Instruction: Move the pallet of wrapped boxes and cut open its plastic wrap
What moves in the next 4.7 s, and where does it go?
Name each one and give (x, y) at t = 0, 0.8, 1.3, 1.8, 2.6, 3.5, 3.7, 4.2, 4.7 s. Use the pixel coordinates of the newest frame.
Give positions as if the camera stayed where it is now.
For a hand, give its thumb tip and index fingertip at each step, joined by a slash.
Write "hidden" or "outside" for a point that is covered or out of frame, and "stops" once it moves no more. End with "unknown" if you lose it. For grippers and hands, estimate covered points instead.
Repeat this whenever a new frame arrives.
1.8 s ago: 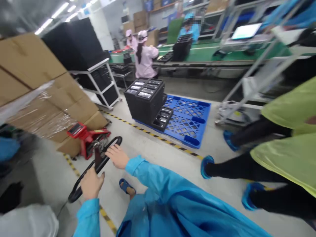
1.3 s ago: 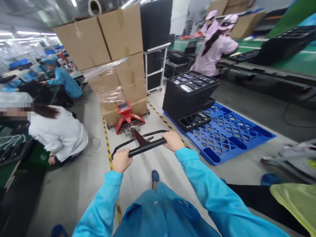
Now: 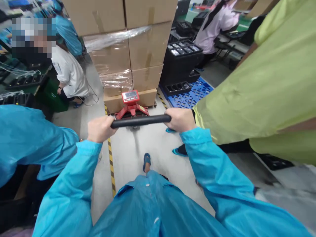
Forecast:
red pallet jack with black handle: (132, 111) (184, 190) outside hidden hidden hidden hidden hidden hidden
pallet of plastic-wrapped cardboard boxes: (127, 46) (220, 61) hidden hidden hidden hidden hidden hidden hidden
right hand: (162, 118)/(165, 118) (158, 218)/(152, 211) outside unknown

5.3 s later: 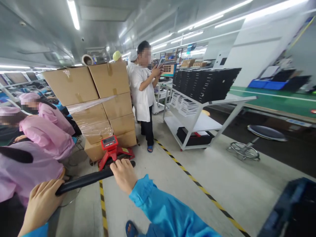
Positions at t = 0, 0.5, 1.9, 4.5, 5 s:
red pallet jack with black handle: (114, 157) (127, 211) hidden hidden hidden
pallet of plastic-wrapped cardboard boxes: (98, 103) (104, 121) hidden hidden hidden
left hand: (62, 189)/(63, 186) outside unknown
right hand: (113, 167)/(113, 169) (144, 236)/(140, 234) unknown

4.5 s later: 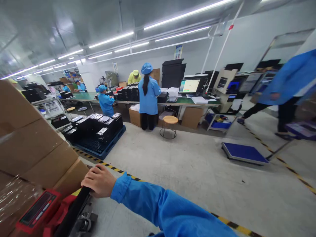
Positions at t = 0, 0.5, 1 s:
red pallet jack with black handle: (57, 217) (152, 234) outside
pallet of plastic-wrapped cardboard boxes: (30, 155) (90, 158) outside
right hand: (86, 190)/(81, 184) (159, 187)/(154, 182) (235, 171)/(231, 169)

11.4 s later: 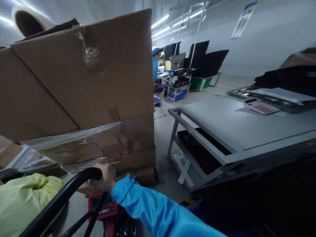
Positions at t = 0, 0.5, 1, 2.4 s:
red pallet jack with black handle: (105, 212) (50, 232) (35, 208) (58, 129)
pallet of plastic-wrapped cardboard boxes: (86, 102) (65, 126) (43, 131) (68, 101)
right hand: (85, 181)/(93, 176) (92, 159)/(97, 162) (81, 145)/(87, 146) (88, 107)/(85, 109)

